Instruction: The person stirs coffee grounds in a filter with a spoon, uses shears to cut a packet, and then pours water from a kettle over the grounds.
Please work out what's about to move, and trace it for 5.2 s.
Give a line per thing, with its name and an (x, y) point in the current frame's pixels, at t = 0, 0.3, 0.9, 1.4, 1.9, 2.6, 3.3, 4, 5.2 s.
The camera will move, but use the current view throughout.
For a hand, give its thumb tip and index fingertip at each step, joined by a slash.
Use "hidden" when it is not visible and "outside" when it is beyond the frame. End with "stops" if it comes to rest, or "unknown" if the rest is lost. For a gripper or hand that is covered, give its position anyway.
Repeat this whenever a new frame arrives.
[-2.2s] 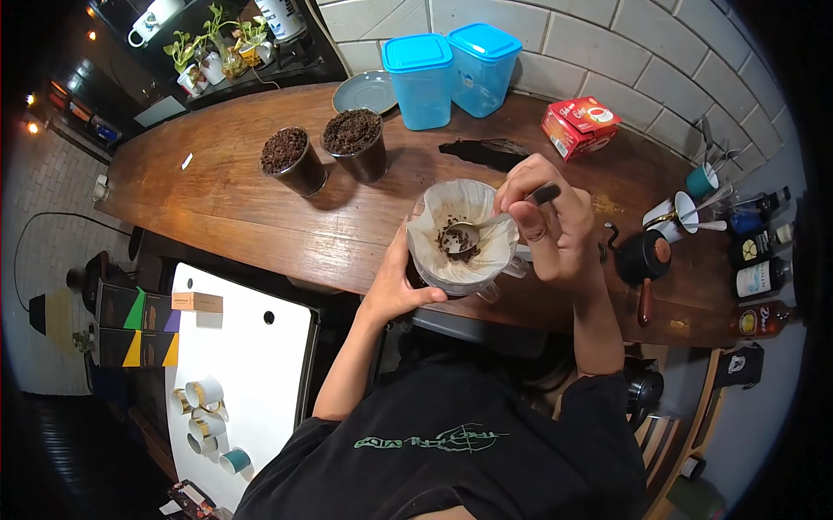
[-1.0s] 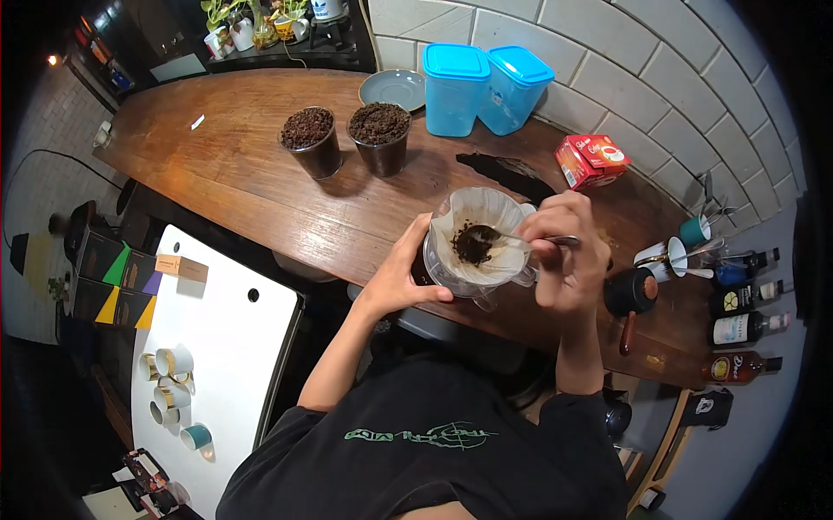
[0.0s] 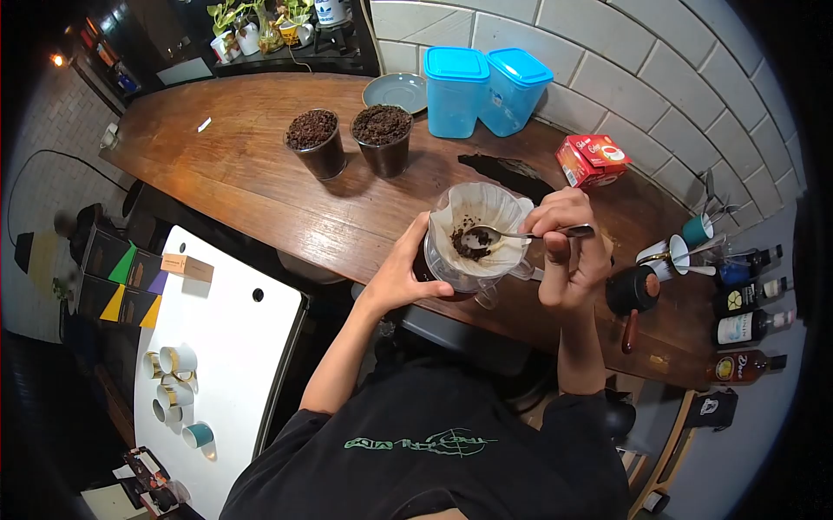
metal spoon: (513, 235) (516, 222) (520, 222) (505, 226) (492, 229) (500, 232) (513, 216) (493, 226) (492, 235)
right hand: (529, 227)/(533, 228) (533, 216)/(537, 218) (534, 216)/(539, 216) (520, 225)/(527, 224) (514, 221)/(519, 223) (513, 228)/(522, 226) (521, 214)/(527, 211) (506, 223)/(513, 222) (501, 226)/(510, 227)

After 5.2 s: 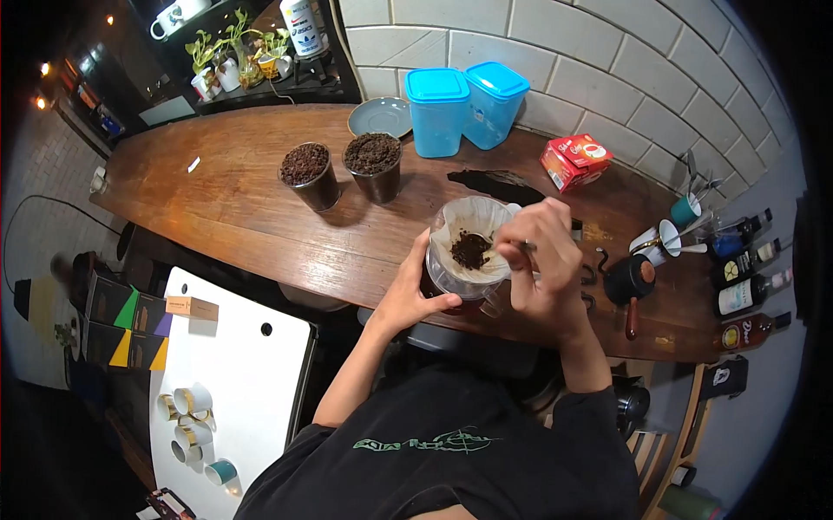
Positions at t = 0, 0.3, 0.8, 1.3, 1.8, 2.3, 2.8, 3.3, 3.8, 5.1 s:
metal spoon: (492, 251) (492, 262) (494, 240) (500, 245) (508, 220) (501, 221) (496, 243) (503, 245) (513, 232) (505, 240)
right hand: (500, 242)/(508, 242) (501, 270)/(512, 263) (505, 230)/(513, 234) (508, 243)/(518, 242) (524, 206)/(527, 210) (518, 204)/(525, 210) (511, 236)/(517, 232) (516, 237)/(521, 237) (524, 225)/(530, 227) (535, 228)/(532, 228)

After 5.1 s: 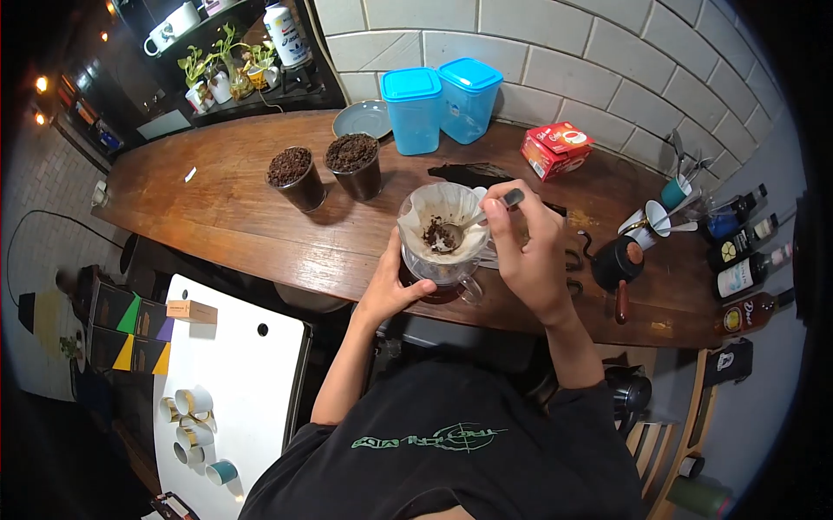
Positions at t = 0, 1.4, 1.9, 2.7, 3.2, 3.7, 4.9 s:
metal spoon: (471, 222) (485, 213) (485, 213) (484, 222) (471, 234) (451, 253) (282, 350)
clear coffee dripper with paper filter on glass server: (442, 234) (442, 234) (442, 234) (440, 241) (425, 256) (404, 279) (267, 368)
left hand: (441, 286)/(407, 218) (393, 269)/(382, 219) (443, 274)/(424, 220) (443, 284)/(430, 236) (433, 301)/(416, 258) (417, 329)/(397, 288) (287, 402)/(264, 374)
right hand: (493, 205)/(493, 206) (475, 286)/(465, 302) (473, 286)/(471, 306) (470, 295)/(470, 313) (464, 306)/(464, 327) (453, 328)/(455, 345) (301, 391)/(308, 400)

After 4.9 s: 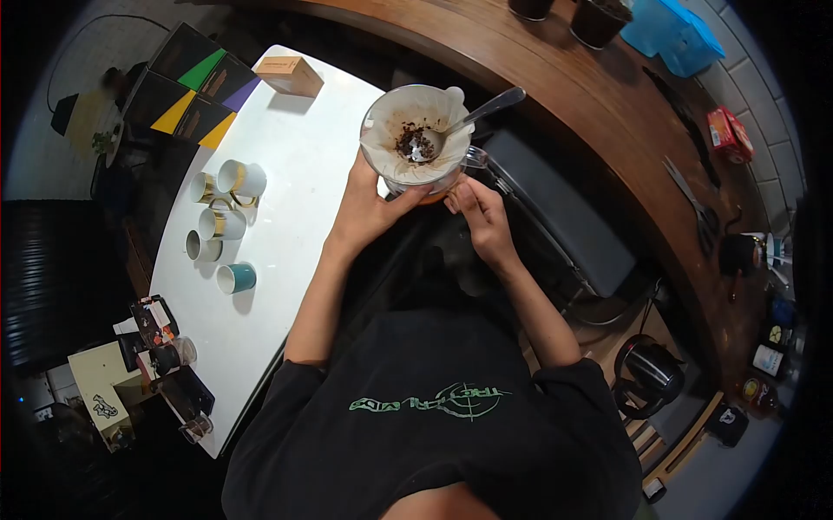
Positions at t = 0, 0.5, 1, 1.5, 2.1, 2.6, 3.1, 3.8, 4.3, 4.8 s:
metal spoon: (466, 121) (371, 128) (349, 134) (351, 132) (332, 131) (309, 145) (311, 151) (320, 150) (310, 147) (299, 143)
clear coffee dripper with paper filter on glass server: (415, 140) (345, 151) (327, 157) (329, 158) (322, 155) (343, 156) (334, 157) (337, 165) (333, 161) (340, 155)
left hand: (427, 191)/(408, 144) (360, 182)/(342, 154) (344, 184)/(328, 163) (355, 189)/(311, 154) (334, 190)/(286, 152) (357, 185)/(319, 151) (350, 175)/(316, 149) (361, 179)/(313, 160) (356, 167)/(322, 152) (363, 174)/(320, 155)
right hand: (463, 183)/(452, 202) (381, 170)/(387, 189) (362, 170)/(370, 189) (363, 171)/(366, 170) (330, 114)/(336, 111) (317, 144)/(309, 137) (327, 165)/(311, 157) (347, 158)/(331, 155) (327, 156)/(306, 146) (306, 143)/(302, 137)

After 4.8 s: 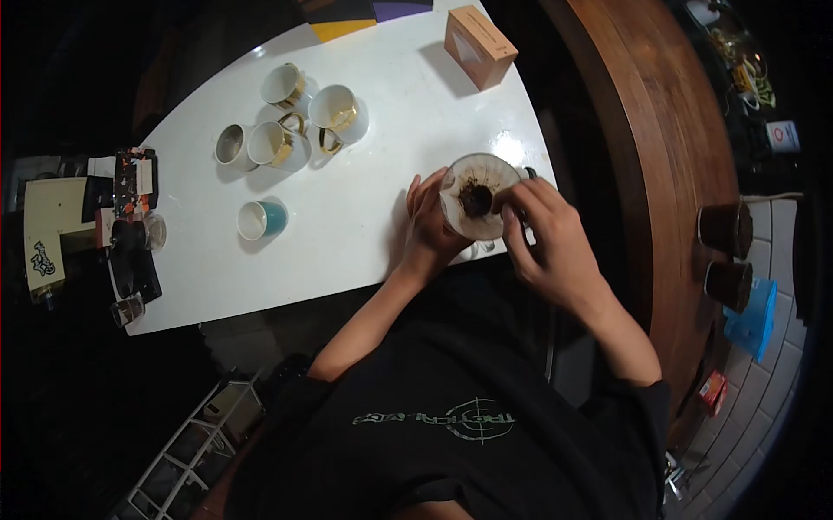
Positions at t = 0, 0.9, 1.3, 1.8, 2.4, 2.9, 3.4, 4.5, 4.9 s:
metal spoon: (489, 199) (503, 193) (499, 195) (497, 190) (509, 204) (493, 214) (488, 199) (501, 196) (503, 208)
right hand: (507, 219)/(505, 205) (506, 208)/(515, 196) (506, 197)/(514, 188) (522, 191)/(521, 184) (526, 232)/(531, 214) (510, 248)/(515, 226) (506, 239)/(511, 220) (515, 235)/(517, 213) (527, 249)/(529, 231)

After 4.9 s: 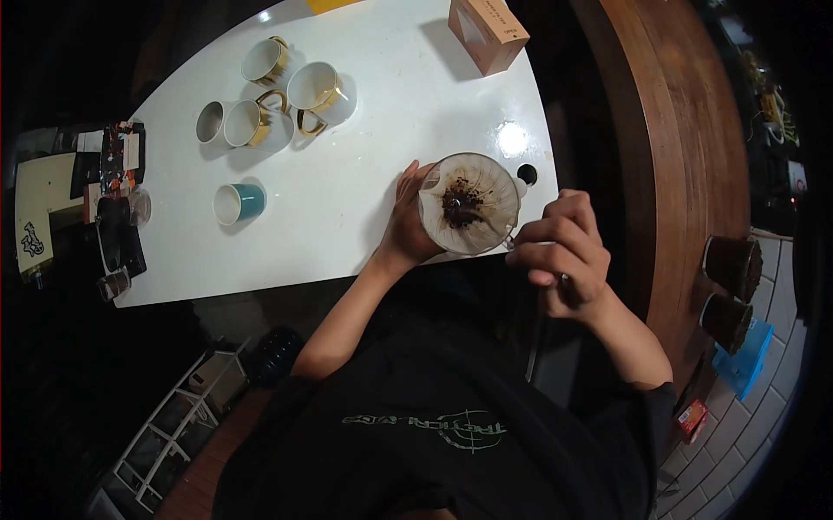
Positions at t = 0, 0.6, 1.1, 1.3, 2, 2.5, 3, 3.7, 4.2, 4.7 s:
metal spoon: (487, 224) (488, 231) (483, 228) (478, 237) (478, 234) (484, 229) (486, 236) (486, 221) (498, 208) (480, 230)
right hand: (509, 276)/(515, 255) (494, 288)/(506, 265) (489, 284)/(497, 262) (488, 299)/(495, 272) (483, 291)/(490, 273) (486, 292)/(493, 268) (492, 297)/(504, 270) (490, 271)/(503, 247) (501, 264)/(511, 240) (484, 285)/(494, 268)

